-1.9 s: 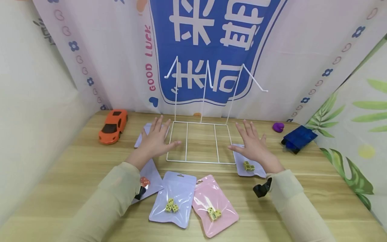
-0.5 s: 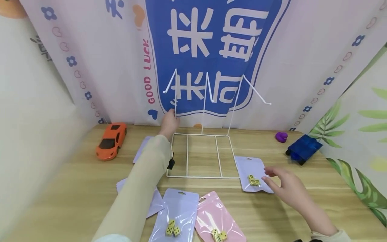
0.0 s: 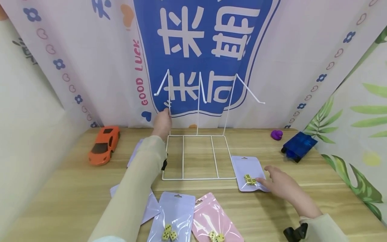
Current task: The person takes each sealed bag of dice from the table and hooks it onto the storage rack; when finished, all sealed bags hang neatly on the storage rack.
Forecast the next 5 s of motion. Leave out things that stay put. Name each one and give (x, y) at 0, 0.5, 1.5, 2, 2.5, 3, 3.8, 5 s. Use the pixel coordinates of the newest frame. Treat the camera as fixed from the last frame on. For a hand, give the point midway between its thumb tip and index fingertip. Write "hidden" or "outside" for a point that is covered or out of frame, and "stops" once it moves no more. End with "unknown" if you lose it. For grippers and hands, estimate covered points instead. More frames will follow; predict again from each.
purple bag of yellow dice: (250, 174) (250, 174) (248, 148) (262, 123) (255, 119) (249, 106) (241, 98) (236, 95)
right hand: (254, 174) (249, 171) (252, 148) (266, 127) (259, 122) (252, 110) (244, 102) (233, 173)

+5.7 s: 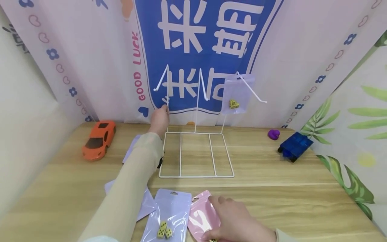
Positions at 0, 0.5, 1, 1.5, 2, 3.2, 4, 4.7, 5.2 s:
pink bag of yellow dice: (203, 216) (213, 213) (222, 203) (239, 177) (276, 128) (257, 127) (245, 108) (241, 101) (241, 100)
right hand: (201, 217) (211, 205) (224, 196) (240, 175) (274, 129) (256, 126) (244, 112) (242, 107) (244, 122)

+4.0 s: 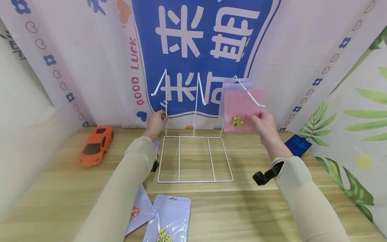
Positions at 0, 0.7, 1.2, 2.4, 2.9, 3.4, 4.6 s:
pink bag of yellow dice: (243, 111) (239, 104) stops
purple bag of yellow dice: (168, 221) (168, 221) (168, 221) (169, 222) (172, 216) stops
right hand: (243, 115) (240, 110) (242, 125) (175, 209) (179, 203) (177, 203) (185, 203)

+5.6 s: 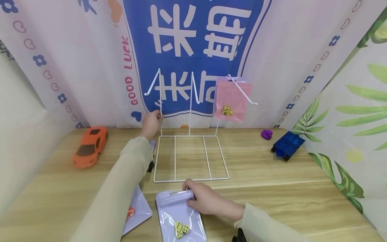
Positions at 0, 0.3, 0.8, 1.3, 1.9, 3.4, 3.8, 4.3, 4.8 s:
purple bag of yellow dice: (180, 217) (182, 207) (201, 148) (198, 127) (197, 112) (195, 97) stops
left hand: (157, 117) (157, 117) (157, 117) (158, 117) (157, 117) (158, 118) (157, 117) (143, 134) (121, 161)
right hand: (180, 197) (186, 186) (207, 130) (205, 109) (203, 99) (201, 112) (218, 148) (217, 160) (217, 162)

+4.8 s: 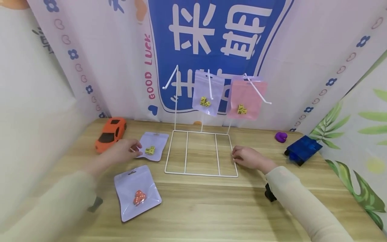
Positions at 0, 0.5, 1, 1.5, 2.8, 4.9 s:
purple bag of yellow dice: (152, 146) (155, 146) (154, 146) (167, 125) (170, 98) (177, 84)
left hand: (138, 151) (142, 143) (140, 138) (148, 122) (154, 98) (138, 173)

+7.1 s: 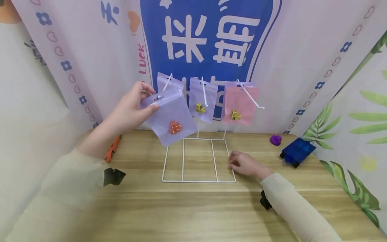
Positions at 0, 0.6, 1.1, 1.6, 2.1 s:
purple bag of red dice: (169, 116) (165, 110) (168, 101) stops
left hand: (150, 100) (155, 93) (159, 86) (161, 83) (161, 82)

